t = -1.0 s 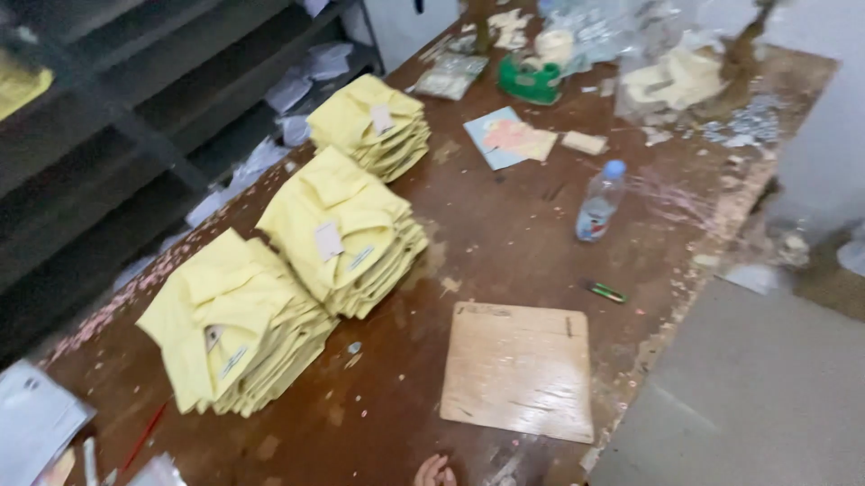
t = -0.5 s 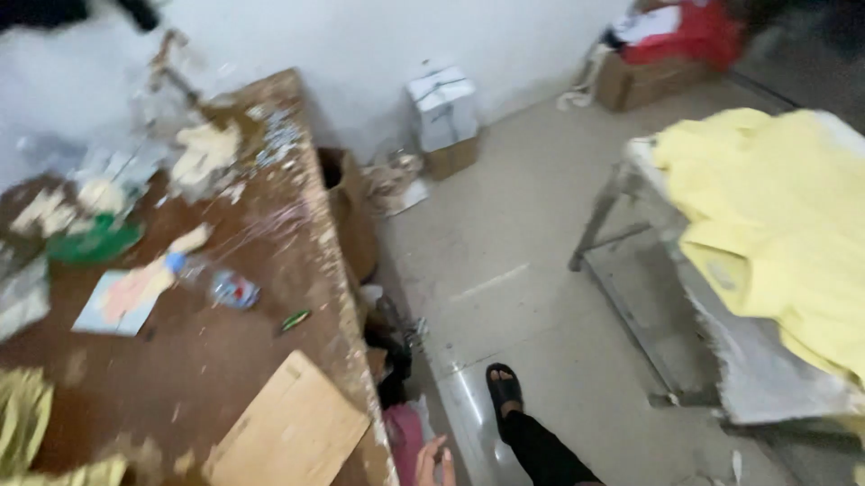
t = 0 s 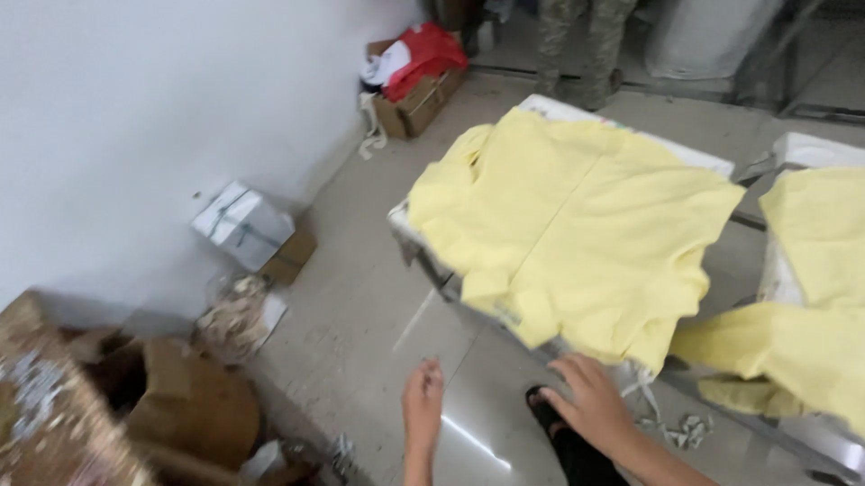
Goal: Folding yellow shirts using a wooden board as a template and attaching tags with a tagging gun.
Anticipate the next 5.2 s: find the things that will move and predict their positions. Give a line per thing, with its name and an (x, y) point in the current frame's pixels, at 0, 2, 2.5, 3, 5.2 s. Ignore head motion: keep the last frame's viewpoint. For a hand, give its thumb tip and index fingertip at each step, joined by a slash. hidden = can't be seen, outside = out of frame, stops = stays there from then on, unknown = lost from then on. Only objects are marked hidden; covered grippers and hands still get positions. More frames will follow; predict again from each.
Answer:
yellow long-sleeved shirt: (574, 229) outside outside outside outside
left hand: (437, 373)/(438, 362) outside unknown
right hand: (556, 371)/(562, 348) outside outside outside outside

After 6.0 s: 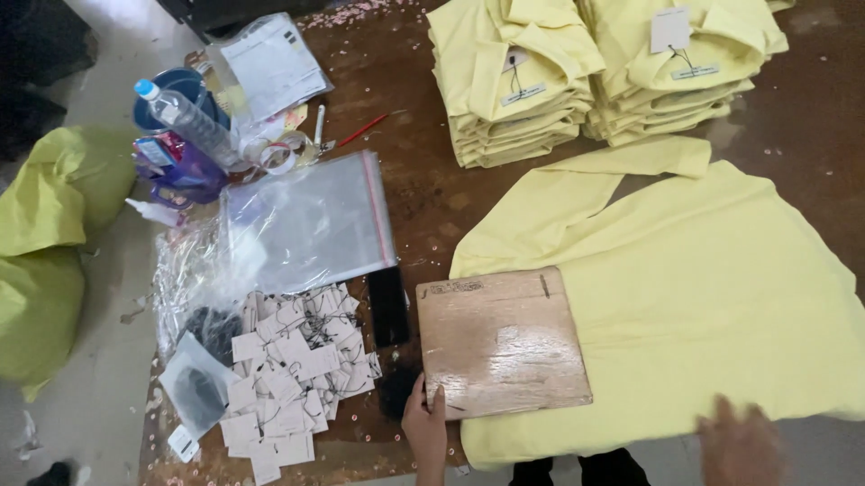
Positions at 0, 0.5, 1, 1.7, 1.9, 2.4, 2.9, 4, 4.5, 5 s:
yellow long-sleeved shirt: (662, 304) (665, 308) (772, 408) (711, 313) (690, 301) (840, 269) (759, 269) (744, 200) (706, 167) (721, 245)
wooden folding board: (503, 342) (450, 330) stops
left hand: (439, 389)/(421, 375) (510, 463)/(500, 439) outside unknown
right hand: (703, 418)/(722, 401) (690, 425)/(678, 413) outside/(807, 479) (770, 405)/(777, 375) outside (658, 319)/(643, 291) (816, 322)/(789, 289) (804, 273)/(818, 257) (707, 181)/(694, 172) (789, 303)/(795, 308)

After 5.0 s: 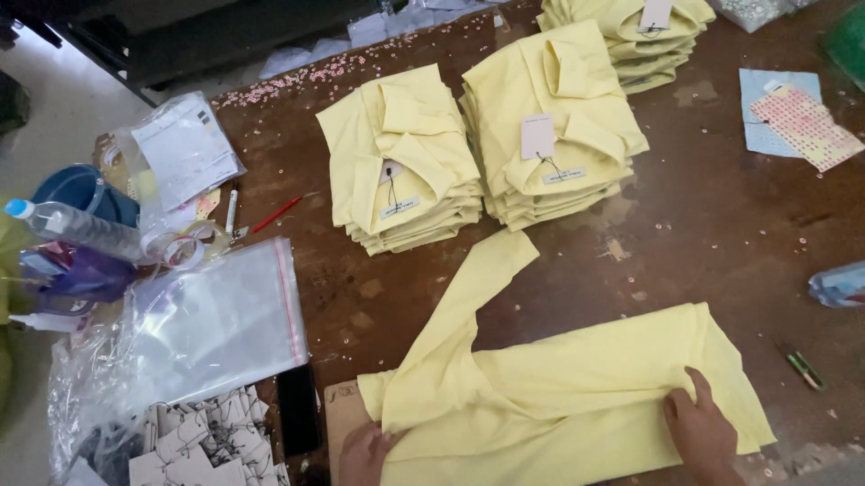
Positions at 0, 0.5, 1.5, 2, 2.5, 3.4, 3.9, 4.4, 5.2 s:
yellow long-sleeved shirt: (554, 398) (554, 412) (536, 382) (549, 423) (541, 453) (554, 418) (566, 407) (569, 414) (520, 427)
left hand: (386, 431)/(385, 441) (386, 438)/(386, 450) (393, 405)/(392, 399) (397, 430)/(416, 406) outside/(398, 459) (360, 372)/(352, 379) (723, 458)/(706, 439) (741, 447)/(741, 441) outside
right hand: (669, 399)/(673, 405) (684, 399)/(685, 394) (517, 253)/(512, 248) outside (403, 367)/(400, 333) (653, 352)/(661, 332) (673, 310)/(680, 313) (681, 323)/(693, 323) (668, 418)/(643, 413)

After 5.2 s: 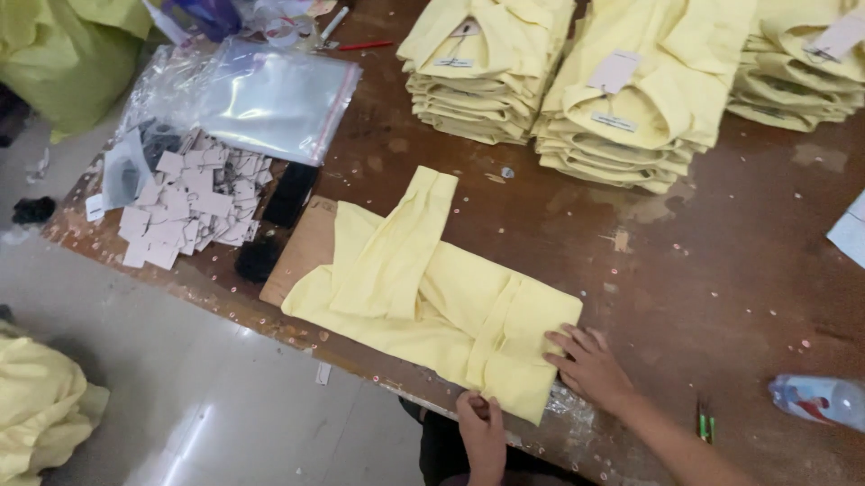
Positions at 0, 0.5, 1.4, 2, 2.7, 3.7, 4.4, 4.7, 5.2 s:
yellow long-sleeved shirt: (439, 300) (385, 278) (368, 274) (417, 291) (427, 295) (396, 286) (408, 290) (411, 284) (408, 260)
wooden folding board: (304, 250) (304, 250) (328, 218) (436, 364) (447, 368) (429, 353) (461, 355) (518, 348) (610, 336)
left hand: (494, 400)/(484, 401) (365, 321)/(375, 334) (268, 268)/(271, 277) (362, 356)/(363, 349) (368, 340)/(367, 338) (442, 277)/(452, 260) (419, 208)/(427, 198) (417, 237)/(412, 207) (409, 340)/(418, 291)
right hand: (559, 374)/(542, 357) (358, 262)/(374, 266) (381, 227)/(394, 222) (435, 284)/(428, 284) (503, 304)/(500, 308) (420, 196)/(424, 186) (442, 365)/(445, 363) unknown

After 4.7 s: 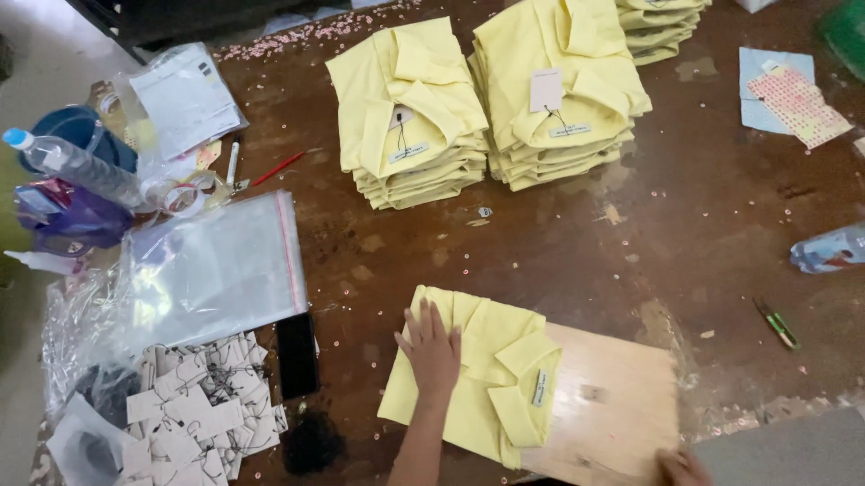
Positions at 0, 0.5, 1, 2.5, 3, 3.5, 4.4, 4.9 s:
yellow long-sleeved shirt: (473, 375) (454, 355) (429, 361) (408, 363) (408, 363) (422, 352) stops
wooden folding board: (598, 368) (656, 306) stops
paper hang tag with string: hidden hidden hidden (457, 483) (506, 458) hidden hidden hidden
left hand: (463, 333)/(438, 308) (514, 432)/(502, 385) (461, 464)/(447, 429) (449, 459)/(453, 454) (465, 455)/(461, 437) (480, 396)/(477, 379) (466, 381)/(468, 382) (471, 383)/(454, 361)

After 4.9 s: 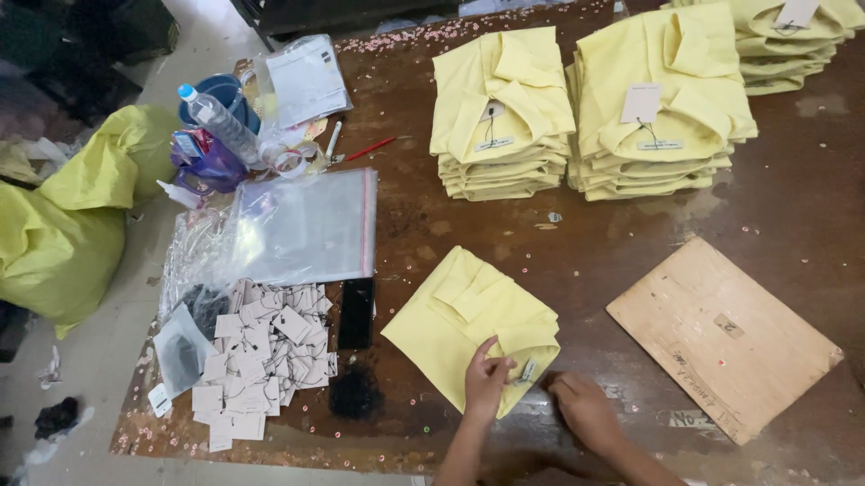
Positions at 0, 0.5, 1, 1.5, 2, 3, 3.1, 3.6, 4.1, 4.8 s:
yellow long-sleeved shirt: (470, 328) (468, 331) (470, 329) (469, 330) (469, 331) (468, 326) (465, 323) (458, 330) (479, 348) (710, 35)
paper hang tag with string: hidden hidden hidden hidden hidden (525, 411) (536, 390) (506, 371) (510, 404) (705, 112)
left hand: (509, 357)/(496, 336) (533, 386)/(537, 357) (534, 384)/(540, 356) (538, 385)/(547, 362) (544, 380)/(542, 357) (491, 384)/(488, 362) (488, 382)/(486, 360) (458, 397)/(452, 381) (482, 391)/(465, 380) (671, 61)/(614, 53)
right hand: (554, 397)/(552, 391) (549, 390)/(548, 393) (543, 379)/(538, 394) (545, 380)/(541, 391) (543, 382)/(545, 390) (536, 395)/(532, 386) (551, 383)/(547, 375) (527, 348)/(523, 345) (508, 321)/(512, 313) (785, 22)/(813, 1)

